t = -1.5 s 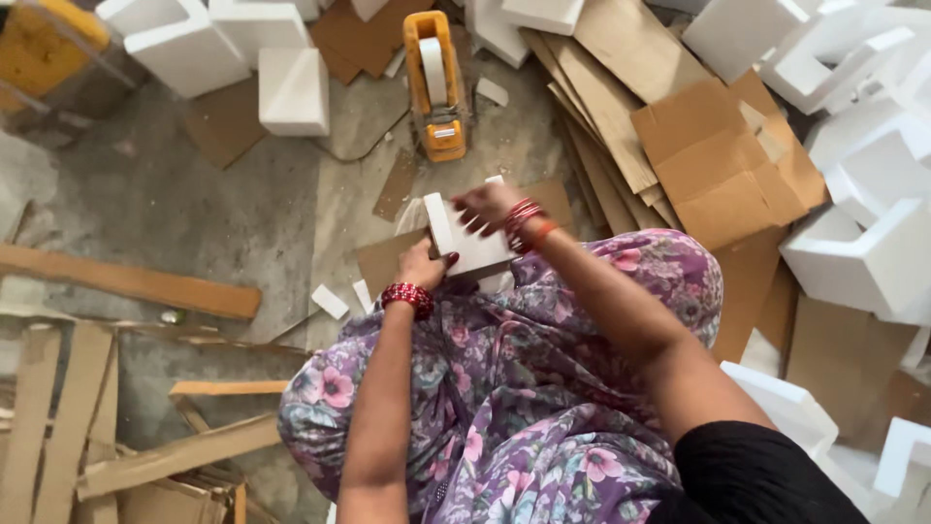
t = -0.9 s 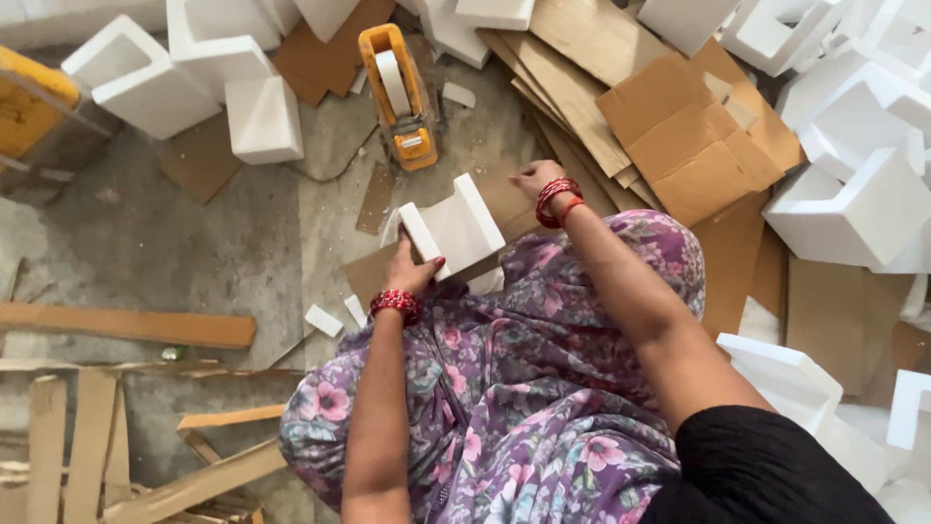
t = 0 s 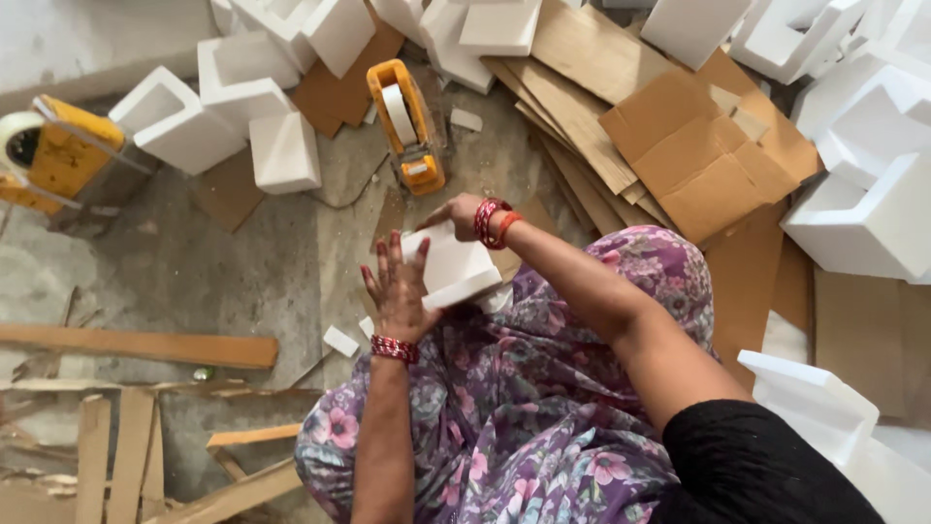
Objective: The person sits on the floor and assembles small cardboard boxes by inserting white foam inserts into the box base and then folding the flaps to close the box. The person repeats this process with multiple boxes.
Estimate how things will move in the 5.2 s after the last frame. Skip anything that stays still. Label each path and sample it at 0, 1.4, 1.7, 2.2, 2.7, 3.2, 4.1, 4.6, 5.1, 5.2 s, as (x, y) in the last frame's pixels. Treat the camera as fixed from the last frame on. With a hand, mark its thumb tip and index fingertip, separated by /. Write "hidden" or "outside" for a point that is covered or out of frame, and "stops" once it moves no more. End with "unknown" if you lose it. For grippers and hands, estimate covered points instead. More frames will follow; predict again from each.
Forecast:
white U-shaped foam insert with cardboard backing: (451, 265) (459, 265) (459, 258) (460, 257) (462, 255) (459, 283) (483, 303) (472, 277) stops
creased brown cardboard strip: (676, 157) (676, 157) (676, 157) (687, 159) (676, 83) (455, 233) (462, 252) (468, 274) stops
white U-shaped foam block: (861, 226) (861, 226) (867, 242) (844, 255) stops
left hand: (443, 308)/(422, 241) (445, 313)/(436, 240) (449, 310)/(438, 239) (452, 310)/(440, 236) (462, 312)/(446, 239) (466, 309)/(453, 255) (438, 266)/(422, 244) (431, 265)/(425, 257) (447, 251)/(428, 256) (445, 251)/(427, 252)
right hand: (465, 228)/(421, 228) (749, 319)/(832, 287) (753, 259)/(773, 243) (645, 206)/(677, 139) (632, 150)/(704, 33) (472, 250)/(488, 187) (479, 246)/(479, 247) (476, 257)/(473, 254) (477, 255)/(485, 253) (481, 256)/(491, 253)

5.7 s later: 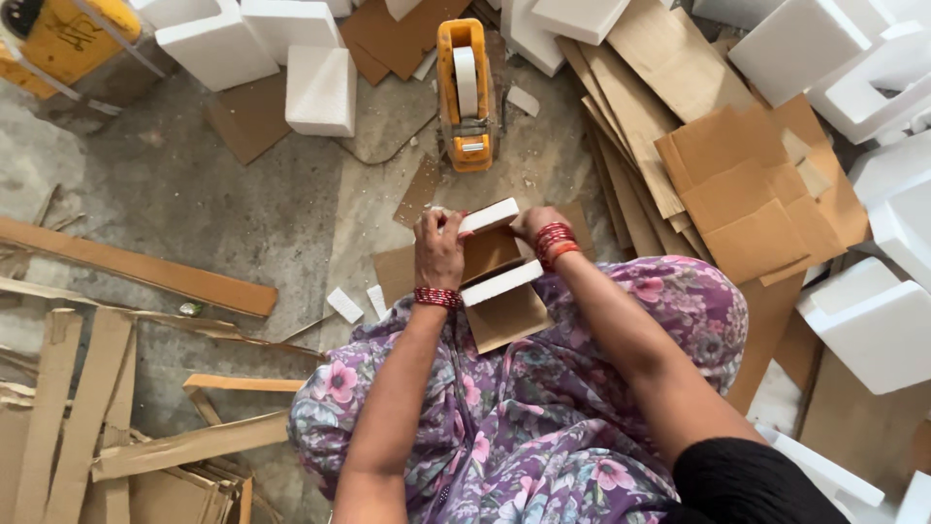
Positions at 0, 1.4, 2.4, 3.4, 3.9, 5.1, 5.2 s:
right hand: (513, 226)/(528, 225) (501, 213)/(505, 181) (485, 125)/(493, 132) (496, 234)/(507, 221) (507, 176)/(505, 174) (497, 192)/(499, 184) (494, 211)/(489, 191)

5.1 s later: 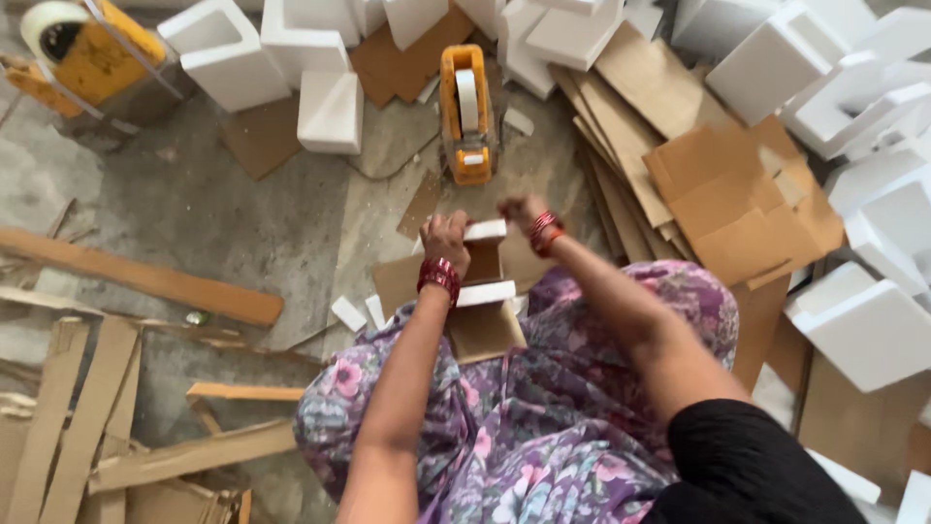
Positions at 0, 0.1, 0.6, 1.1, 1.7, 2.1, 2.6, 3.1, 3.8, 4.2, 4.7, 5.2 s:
white U-shaped foam insert with cardboard backing: (482, 265) (482, 265) (472, 262) (496, 272) (504, 265) (501, 266) (498, 265) (503, 268) (504, 274) (498, 266) (501, 272) (499, 277)
creased brown cardboard strip: (483, 262) (483, 262) (470, 261) (493, 270) (493, 266) (488, 268) (495, 262) (499, 267) (499, 271) (495, 265) (497, 271) (496, 276)
left hand: (458, 239)/(469, 223) (456, 241)/(467, 225) (430, 238)/(440, 221) (469, 244)/(473, 225) (464, 244)/(481, 218) (476, 246)/(480, 223) (462, 239)/(474, 227) (483, 246)/(477, 228) (486, 254)/(476, 233) (478, 252)/(461, 237) stops
right hand: (493, 207)/(494, 200) (491, 224)/(486, 206) (488, 220)/(488, 189) (487, 187)/(494, 196) (485, 267)/(496, 275) (489, 262)/(488, 252) (478, 181)/(482, 187) (483, 181)/(478, 182) (500, 224)/(510, 224) (503, 184)/(501, 195) (470, 226)/(486, 235) (504, 229)/(496, 225)

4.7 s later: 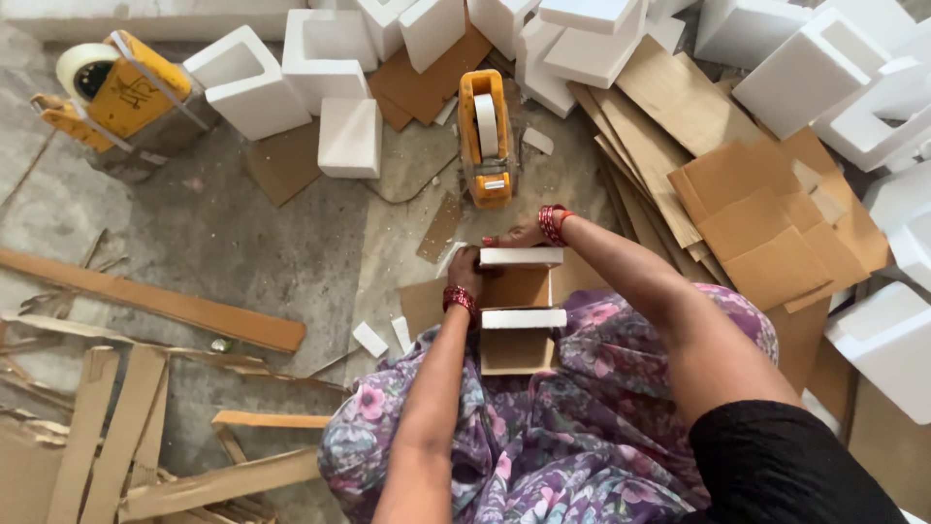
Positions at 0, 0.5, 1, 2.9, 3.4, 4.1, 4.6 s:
white U-shaped foam insert with cardboard backing: (521, 288) (519, 293) (530, 278) (509, 282) stops
creased brown cardboard strip: (516, 287) (516, 291) (530, 272) (506, 285) stops
left hand: (502, 268)/(484, 254) (497, 271)/(483, 250) (480, 311)/(467, 309) (476, 266)/(498, 238) (479, 267)/(493, 238) stops
right hand: (489, 244)/(505, 251) (522, 244)/(514, 240) (545, 256)/(530, 227) (594, 254)/(595, 218) (520, 270)/(522, 215) (530, 285)/(522, 277) (531, 263)/(532, 260)

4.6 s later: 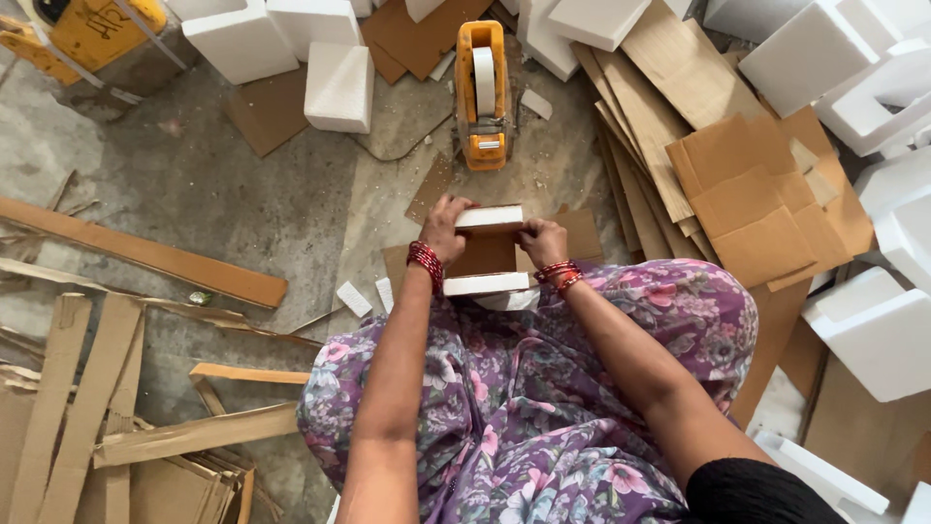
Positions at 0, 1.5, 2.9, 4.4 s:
creased brown cardboard strip: (484, 253) (487, 249) (488, 250) (500, 238)
left hand: (458, 234)/(474, 206) (459, 230)/(482, 197) (465, 226)/(482, 200) (464, 219)/(490, 196)
right hand: (517, 233)/(519, 230) (497, 224)/(492, 200) (510, 234)/(515, 226) (520, 211)/(520, 198)

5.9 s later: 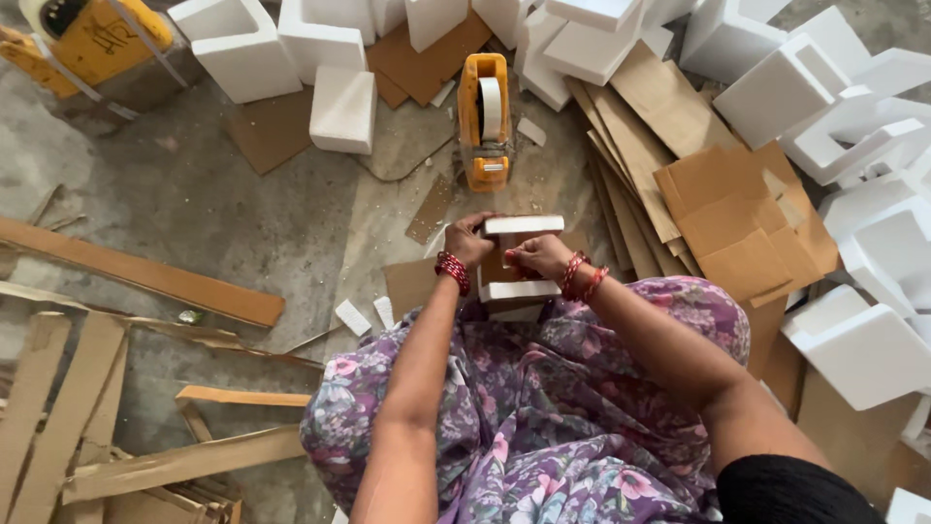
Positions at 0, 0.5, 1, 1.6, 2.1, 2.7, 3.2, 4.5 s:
white U-shaped foam insert with cardboard backing: (521, 258) (523, 260) (523, 266) (520, 264) (520, 265) (521, 270) (521, 266) (502, 265)
left hand: (490, 241)/(497, 215) (488, 244)/(507, 215) (497, 248)/(493, 225) (498, 248)/(490, 224) (498, 240)/(477, 216) (502, 255)/(490, 231) (499, 253)/(488, 235) (478, 239)/(477, 220)
right hand: (509, 257)/(511, 269) (507, 258)/(505, 261) (510, 239)/(510, 235) (490, 176)/(490, 185) (496, 228)/(506, 221) (495, 218)/(496, 217) (483, 216)/(504, 228) (489, 155)/(494, 160)

